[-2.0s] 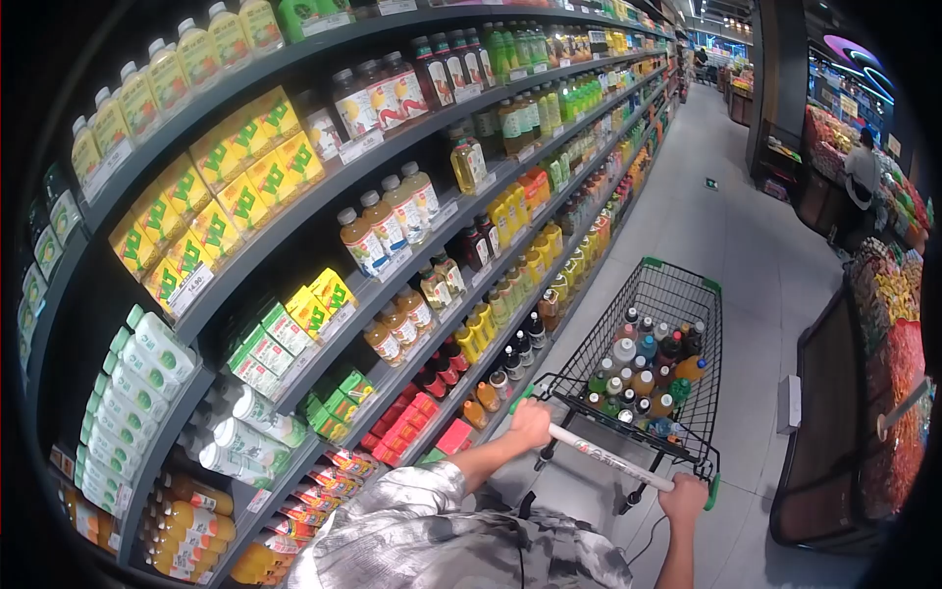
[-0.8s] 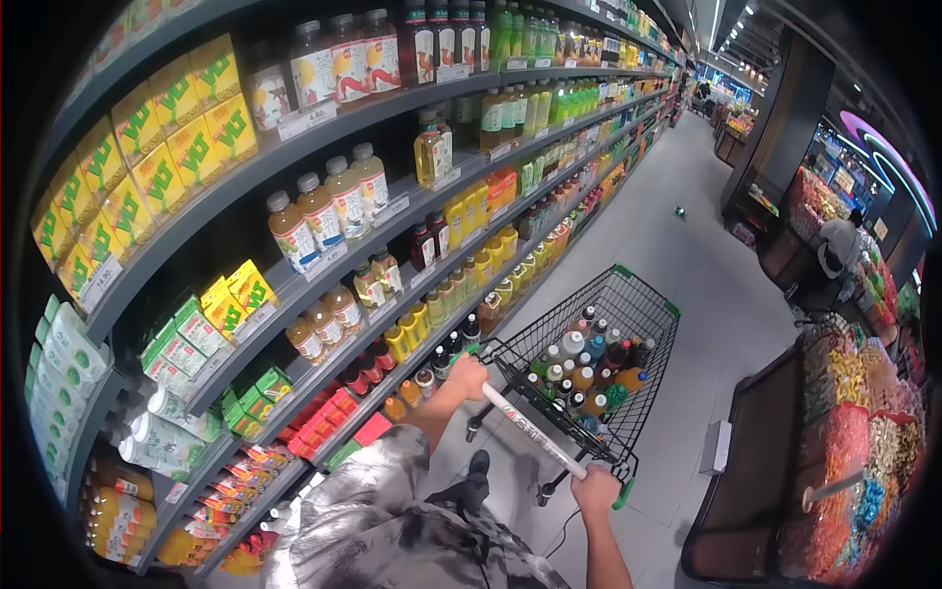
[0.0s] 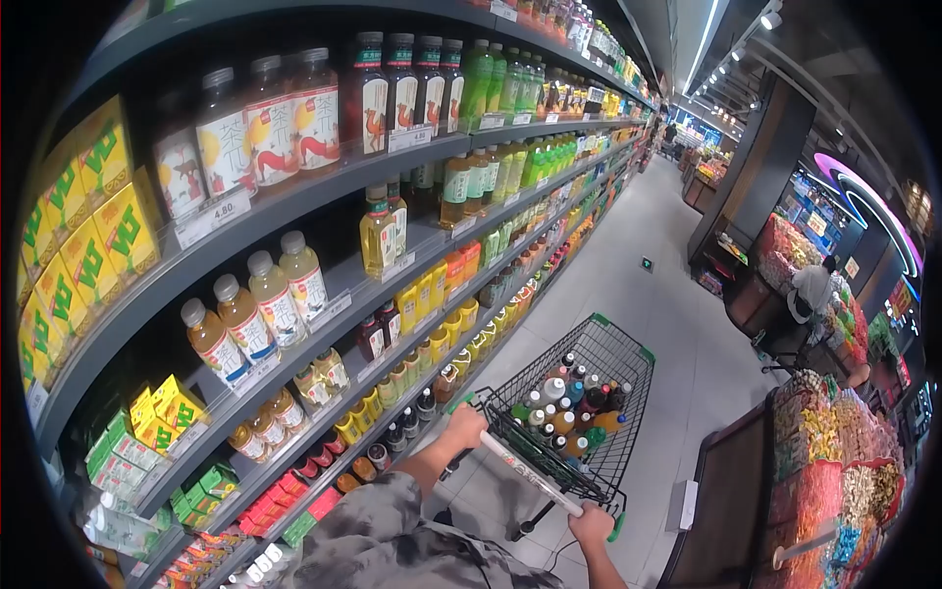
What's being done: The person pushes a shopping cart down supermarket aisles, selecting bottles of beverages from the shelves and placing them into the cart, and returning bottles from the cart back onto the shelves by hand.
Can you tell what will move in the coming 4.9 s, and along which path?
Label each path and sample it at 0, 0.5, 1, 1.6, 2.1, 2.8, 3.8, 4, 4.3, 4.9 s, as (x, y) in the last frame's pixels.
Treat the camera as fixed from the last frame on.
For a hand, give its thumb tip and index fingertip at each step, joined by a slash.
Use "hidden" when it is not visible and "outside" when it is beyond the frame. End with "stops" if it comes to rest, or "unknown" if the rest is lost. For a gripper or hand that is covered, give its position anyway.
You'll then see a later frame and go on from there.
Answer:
shopping cart with green trim: (568, 412) (571, 393) (574, 388) (585, 388) (589, 393) (609, 379) (638, 334) (643, 326) (648, 312) (658, 282)
small clear bottle with blue label: hidden hidden hidden (592, 426) (601, 428) (619, 423) (649, 373) (651, 362) (657, 345) (664, 309)
left hand: (474, 437)/(478, 435) (492, 422)/(495, 421) (506, 419)/(511, 417) (516, 420)/(518, 419) (517, 425)/(517, 421) (522, 419)/(516, 412) (559, 361)/(554, 358) (566, 346)/(560, 343) (577, 324)/(572, 322) (602, 291)/(598, 290)
right hand: (574, 514)/(581, 513) (591, 494)/(598, 495) (605, 485)/(612, 486) (612, 484)/(618, 485) (614, 483)/(620, 485) (617, 475)/(623, 476) (643, 410)/(648, 409) (646, 395)/(651, 393) (651, 371)/(656, 371) (663, 334)/(666, 333)

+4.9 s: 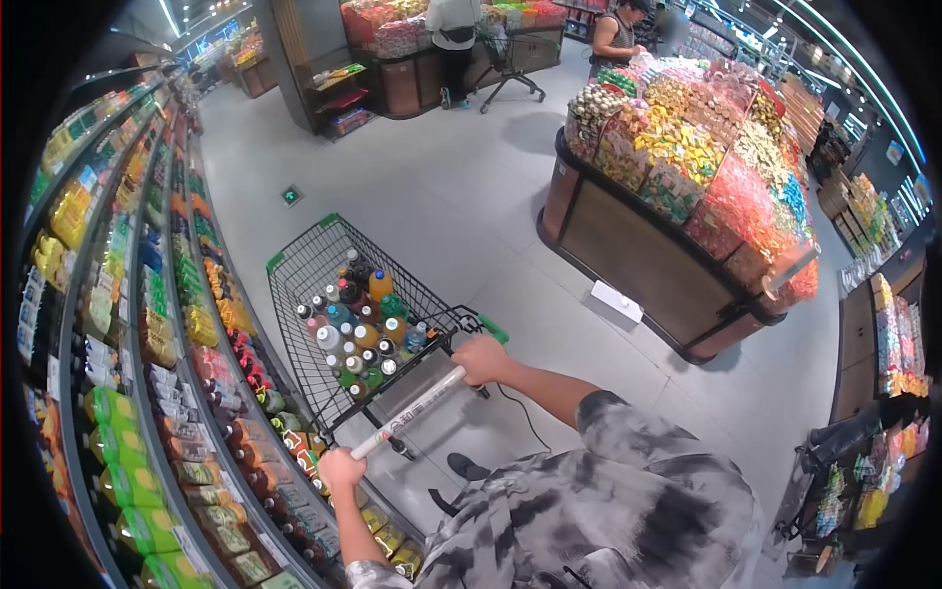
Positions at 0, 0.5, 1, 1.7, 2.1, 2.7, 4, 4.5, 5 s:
shopping cart with green trim: (358, 327) (315, 273) (285, 222) (266, 186) (250, 175) (234, 156) (216, 139) (216, 130) (218, 122)
small clear bottle with blue label: (415, 339) (360, 287) (324, 230) (293, 186) (272, 172) (254, 156) (228, 138) (227, 130) (227, 122)
left hand: (359, 457)/(354, 458) (318, 384)/(314, 385) (286, 312)/(284, 313) (263, 250)/(261, 254) (245, 229)/(243, 233) (224, 205)/(222, 210) (200, 173)/(199, 176) (198, 162)/(197, 165) (201, 151)/(199, 154)
right hand: (467, 373)/(468, 366) (424, 308)/(425, 300) (374, 240)/(377, 235) (334, 190)/(336, 187) (308, 175)/(309, 172) (277, 158)/(278, 156) (242, 139)/(243, 138) (237, 134)/(238, 132) (235, 124)/(237, 123)

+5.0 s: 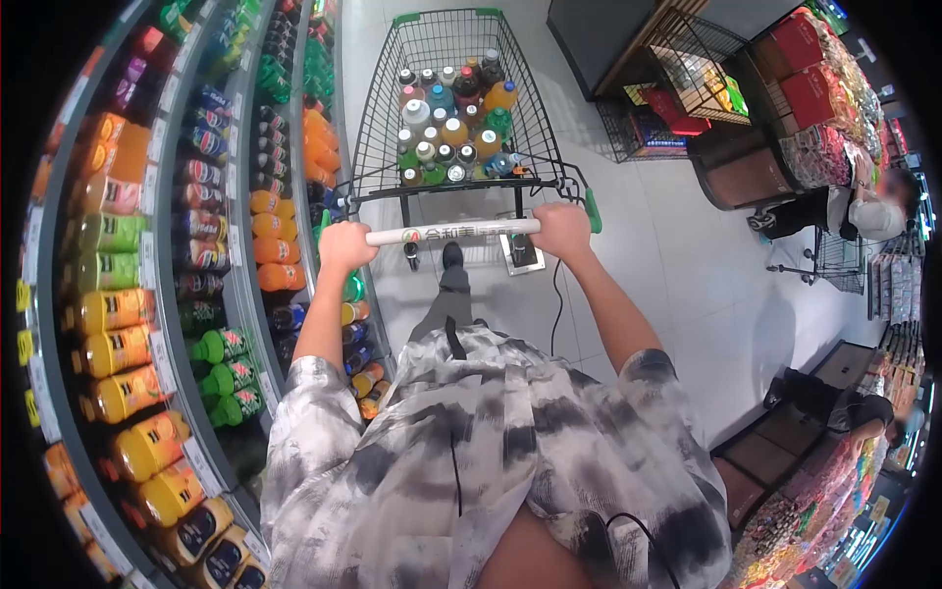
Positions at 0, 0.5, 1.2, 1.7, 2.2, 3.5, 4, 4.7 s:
shopping cart with green trim: (456, 130) (453, 42) outside outside outside outside outside outside
small clear bottle with blue label: (500, 165) (497, 89) (496, 11) outside outside outside outside outside
left hand: (372, 243)/(365, 244) (381, 137)/(373, 139) (405, 29)/(399, 32) outside outside outside outside outside
right hand: (536, 228)/(541, 224) (536, 128)/(541, 122) (529, 15)/(532, 10) outside outside outside outside outside

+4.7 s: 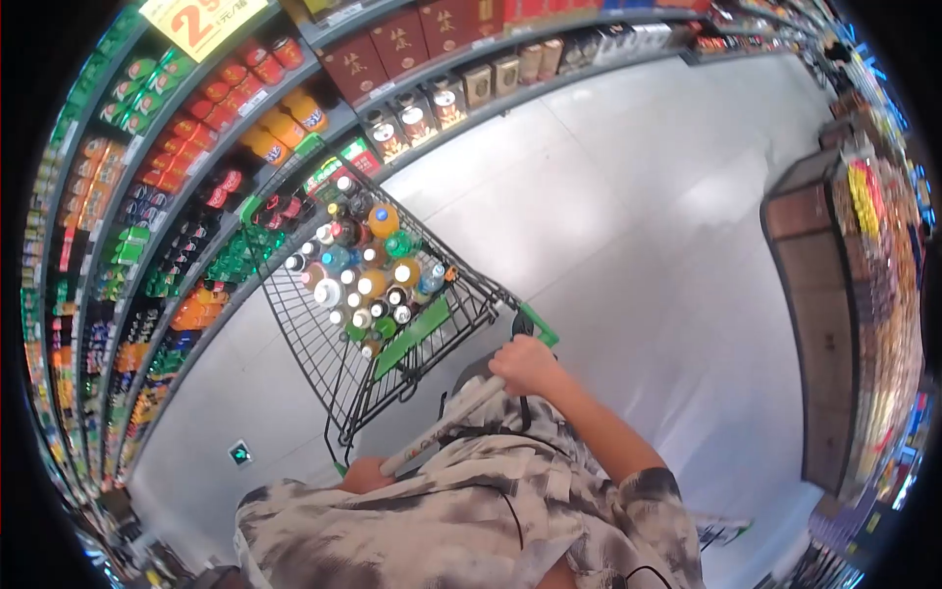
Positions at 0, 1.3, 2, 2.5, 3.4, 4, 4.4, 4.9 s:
shopping cart with green trim: (375, 287) (303, 245) (343, 291) (327, 288) (291, 252) (279, 239) (277, 234) (280, 242)
red drink can: hidden hidden hidden (367, 268) (301, 36) (296, 17) (276, 24) (272, 28)
small clear bottle with blue label: (431, 280) (327, 202) (322, 229) stops
left hand: (394, 477)/(393, 468) (480, 292)/(472, 301) (479, 269)/(468, 274) (463, 274)/(450, 277) (444, 281)/(438, 287) (422, 266)/(414, 276) stops
right hand: (509, 380)/(507, 372) (423, 138)/(416, 150) (376, 278)/(380, 265) (359, 279)/(368, 261) (304, 31)/(305, 15) (281, 26)/(292, 5) (264, 24)/(268, 12) (262, 30)/(263, 14)

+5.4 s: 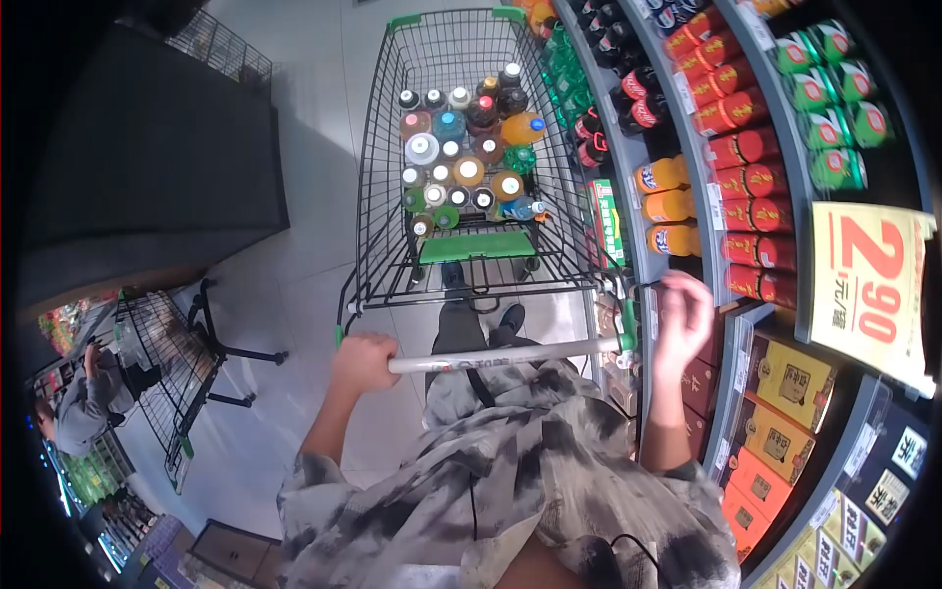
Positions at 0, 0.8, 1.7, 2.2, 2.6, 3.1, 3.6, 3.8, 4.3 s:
shopping cart with green trim: (471, 177) (450, 166) (453, 156) (468, 153) (485, 149) (467, 80) (434, 4) outside outside
small clear bottle with blue label: (520, 209) (492, 210) (464, 202) (472, 199) (488, 211) (472, 144) (447, 59) (441, 33) outside
left hand: (393, 368)/(388, 359) (388, 368)/(386, 358) (387, 360)/(388, 344) (393, 353)/(385, 347) (407, 355)/(395, 348) (389, 279)/(377, 270) (371, 151)/(350, 152) (369, 108)/(345, 108) (369, 23)/(349, 13)
right hand: (670, 290)/(676, 278) (490, 218)/(511, 214) (465, 211)/(487, 205) (629, 296)/(645, 273) (636, 291)/(644, 279) (623, 221)/(630, 209) (599, 100)/(606, 95) (586, 57)/(591, 52) outside

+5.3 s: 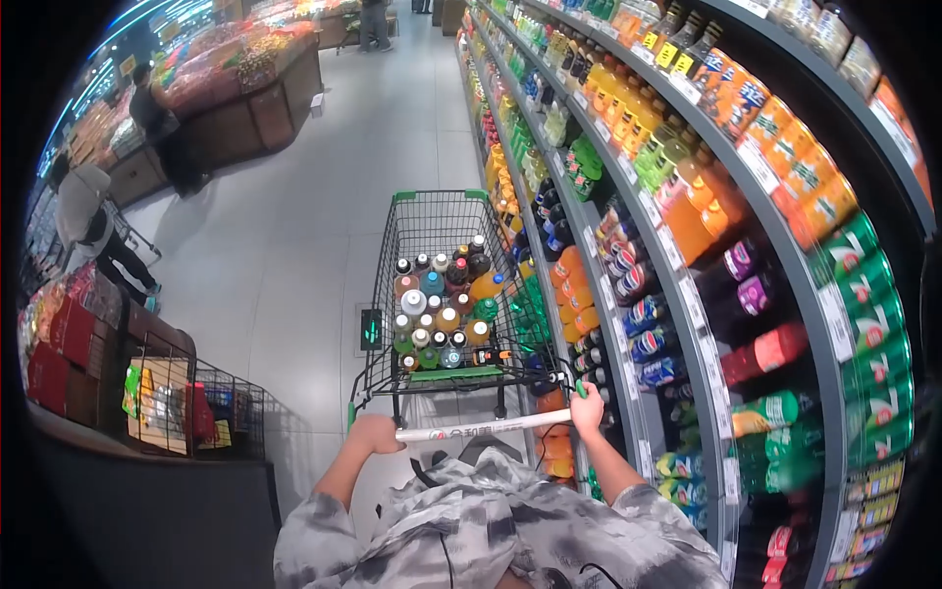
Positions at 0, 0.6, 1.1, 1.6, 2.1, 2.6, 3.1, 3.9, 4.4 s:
shopping cart with green trim: (449, 309) (448, 186) (442, 133) (431, 99) (425, 76) (420, 62) (422, 48) (426, 32) (424, 27)
small clear bottle with blue label: (453, 356) (448, 235) (442, 173) (431, 133) (426, 103) (423, 84) (423, 66) (426, 49) (425, 41)
left hand: (401, 451)/(387, 441) (391, 282)/(383, 281) (398, 189)/(393, 191) (393, 138)/(390, 141) (392, 107)/(390, 110) (397, 82)/(394, 84) (399, 64)/(396, 67) (404, 47)/(402, 49) (406, 37)/(403, 39)
right hand: (575, 393)/(581, 384) (543, 252)/(548, 250) (525, 181)/(529, 179) (502, 138)/(507, 140) (484, 100)/(488, 101) (476, 80)/(478, 80) (468, 61)/(470, 63) (462, 41)/(464, 44) (458, 37)/(460, 38)

